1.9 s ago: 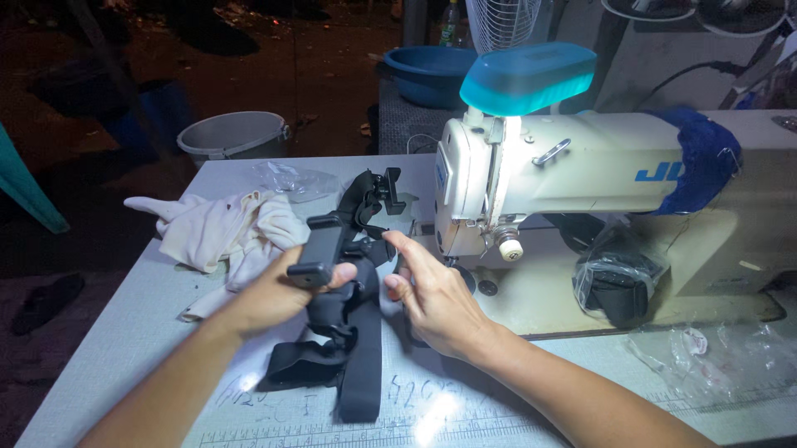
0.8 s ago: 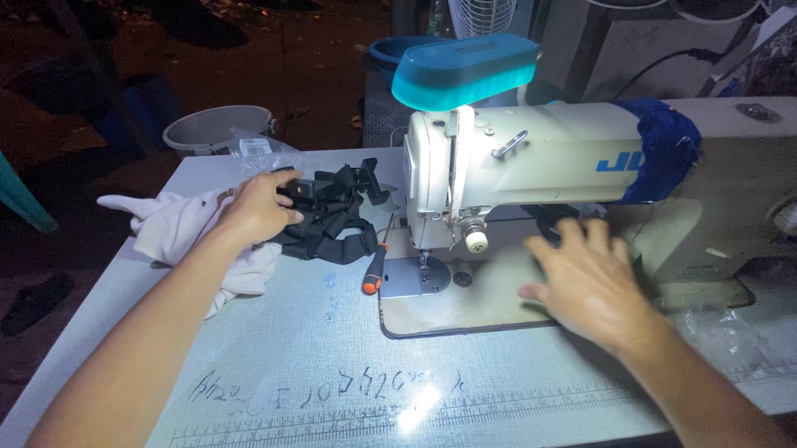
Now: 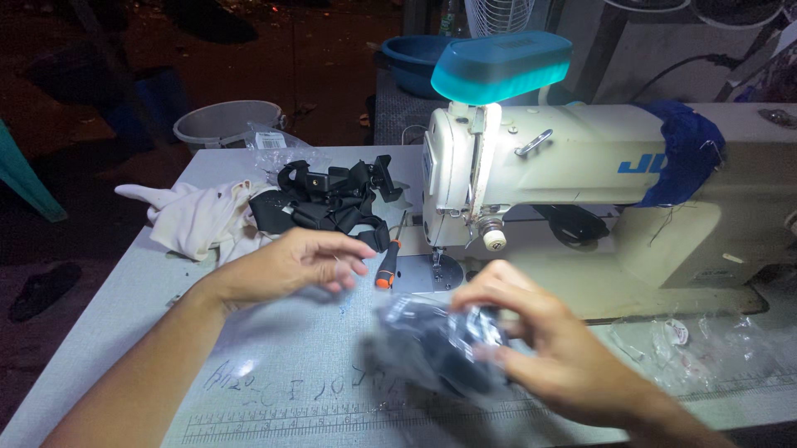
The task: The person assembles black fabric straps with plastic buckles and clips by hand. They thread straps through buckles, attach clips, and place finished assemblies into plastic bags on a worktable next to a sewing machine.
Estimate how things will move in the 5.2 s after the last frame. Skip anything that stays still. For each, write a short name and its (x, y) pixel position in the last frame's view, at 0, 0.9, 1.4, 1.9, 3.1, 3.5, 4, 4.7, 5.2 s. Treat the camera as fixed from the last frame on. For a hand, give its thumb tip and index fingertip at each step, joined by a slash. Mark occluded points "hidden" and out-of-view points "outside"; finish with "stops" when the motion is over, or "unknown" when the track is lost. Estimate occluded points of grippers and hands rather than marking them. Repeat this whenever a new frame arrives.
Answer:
black elastic head strap: (455, 352) (362, 295) (362, 298) (360, 283) (317, 317) stops
clear plastic bag with barcode label: (433, 339) (320, 259) (278, 245) (242, 199) (250, 204) (287, 229) (300, 229) (286, 202) (303, 223)
plastic-wrapped black phone clip: hidden (328, 267) (301, 265) (285, 256) (292, 262) stops
left hand: (350, 271)/(369, 256) (278, 221)/(283, 220) (244, 189)/(233, 188) (185, 167)/(184, 168) (239, 147)/(228, 182) (309, 179)/(286, 154) (295, 177)/(280, 205) (268, 178)/(260, 140) (271, 177)/(279, 176)
right hand: (481, 353)/(460, 313) (378, 306)/(375, 246) (401, 295)/(394, 271) (394, 281)/(393, 256) (313, 264)/(309, 221) (276, 252)/(303, 218) (325, 205)/(329, 210) (308, 162)/(311, 154) (317, 214)/(295, 161)

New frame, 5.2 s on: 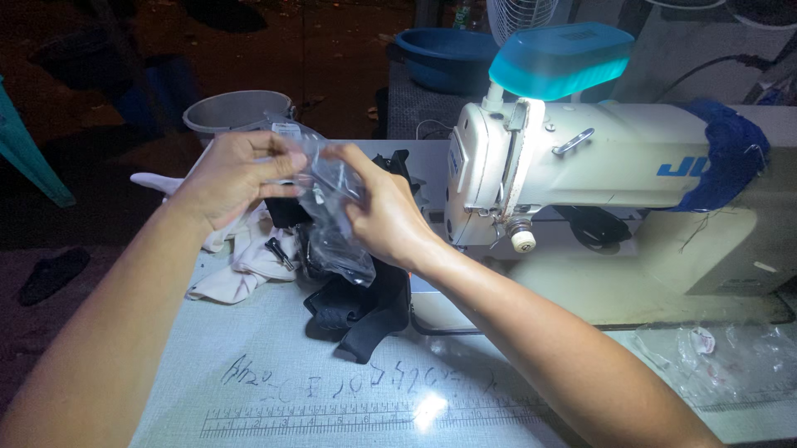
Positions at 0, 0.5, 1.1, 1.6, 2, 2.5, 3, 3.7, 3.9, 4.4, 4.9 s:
clear plastic bag with barcode label: (331, 212) (361, 254) (374, 247) (398, 295) (403, 306) (319, 238) (347, 255) (411, 260) (485, 257) (576, 278) (625, 244)
clear plastic bag with barcode label: (289, 133) (293, 133) (273, 104) (320, 204) (315, 195) (316, 205) (352, 242) (421, 264) (498, 262) (587, 282) (630, 245)
left hand: (295, 162)/(302, 161) (272, 148)/(282, 124) (248, 109)/(243, 102) (314, 231)/(309, 201) (305, 238)/(306, 231) (323, 242)/(334, 210) (333, 254)/(368, 211) (385, 236)/(397, 221) (456, 251)/(475, 236) (568, 325)/(587, 255) (393, 251)/(398, 240)
right hand: (344, 203)/(324, 146) (379, 246)/(373, 227) (398, 248)/(393, 222) (411, 256)/(412, 261) (411, 265)/(407, 272) (370, 259)/(363, 207) (337, 297)/(341, 260) (432, 310)/(431, 257) (456, 347)/(461, 285) (567, 333)/(555, 313) (638, 264)/(667, 256)

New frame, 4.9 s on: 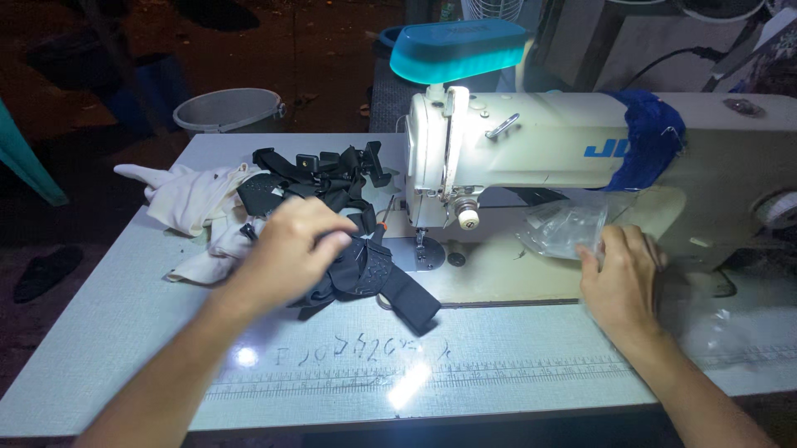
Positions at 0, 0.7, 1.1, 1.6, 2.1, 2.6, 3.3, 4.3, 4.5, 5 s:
black elastic head strap: (367, 274) (367, 274) (352, 283) (326, 268) (321, 258) (302, 265) (307, 270) (281, 230) (285, 224) (281, 206)
left hand: (343, 239)/(349, 229) (275, 213)/(279, 199) (328, 275)/(333, 247) (241, 162)/(254, 164) (183, 163)/(175, 157) (172, 157)/(162, 153) (283, 237)/(273, 217) (269, 193)/(267, 193) (260, 179)/(263, 177) (193, 144)/(189, 145)
right hand: (579, 248)/(602, 239) (522, 218)/(527, 201) (461, 252)/(480, 250) (377, 301)/(375, 265) (399, 283)/(400, 277) (387, 275)/(370, 280) (370, 280)/(371, 282) (384, 289)/(363, 278) (314, 282)/(311, 244) (366, 272)/(345, 254)

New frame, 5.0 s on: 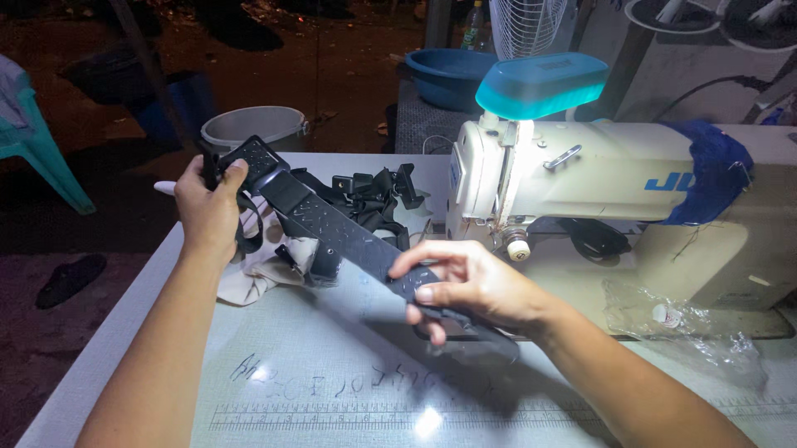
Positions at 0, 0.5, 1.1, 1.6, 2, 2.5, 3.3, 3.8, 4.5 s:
black elastic head strap: (324, 224) (336, 229) (359, 272) (364, 250) (364, 256) (368, 258) (371, 256) (371, 264) (380, 278)
left hand: (242, 160)/(238, 161) (272, 172)/(268, 164) (353, 257)/(341, 227) (271, 172)/(282, 161) (322, 217)/(328, 215) (340, 216)/(335, 215) (341, 208)/(328, 214) (362, 222)/(354, 213) (359, 222)/(359, 233)
right hand: (421, 298)/(397, 277) (499, 299)/(455, 273) (388, 269)/(372, 241) (403, 244)/(397, 262) (394, 252)/(391, 272) (394, 252)/(389, 268) (394, 252)/(387, 267) (394, 252)/(386, 264) (406, 240)/(396, 257)

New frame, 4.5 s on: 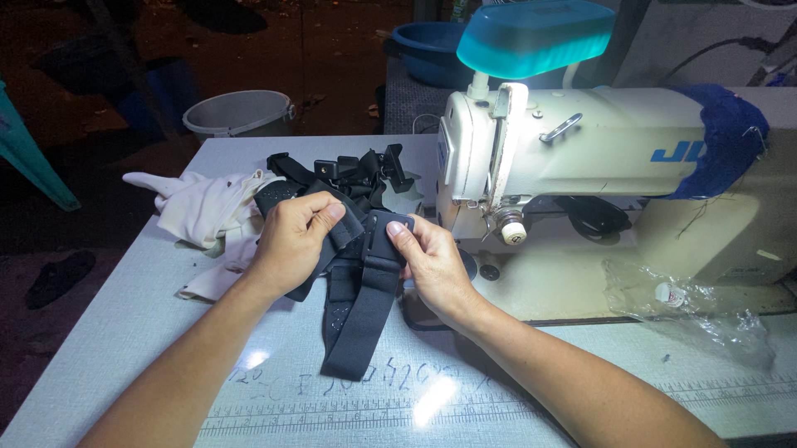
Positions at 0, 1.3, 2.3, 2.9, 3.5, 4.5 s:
black elastic head strap: (367, 268) (372, 268) (367, 271) (370, 271) (379, 282) (380, 279)
left hand: (342, 208)/(343, 220) (360, 238)/(361, 244) (353, 225)/(358, 232) (349, 239)/(360, 229) (359, 278)/(357, 272) (362, 251)/(351, 245)

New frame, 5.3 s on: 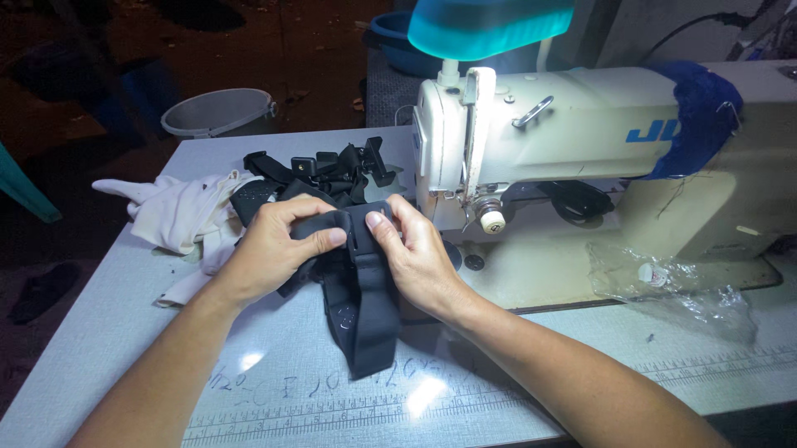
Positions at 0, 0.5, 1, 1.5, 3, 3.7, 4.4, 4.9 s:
black elastic head strap: (359, 271) (360, 275) (353, 275) (360, 273) (269, 267) (281, 262) (310, 262) (308, 264)
left hand: (344, 237)/(341, 230) (348, 225)/(336, 236) (351, 225)/(340, 240) (343, 227)/(349, 229) (231, 242)/(241, 248) (265, 218)/(274, 218) (310, 221)/(311, 220) (311, 222)/(308, 220)
right hand: (368, 215)/(379, 234) (368, 225)/(372, 238) (365, 234)/(365, 240) (367, 218)/(358, 228) (341, 257)/(343, 228) (358, 250)/(345, 246) (366, 221)/(360, 232) (357, 232)/(355, 243)

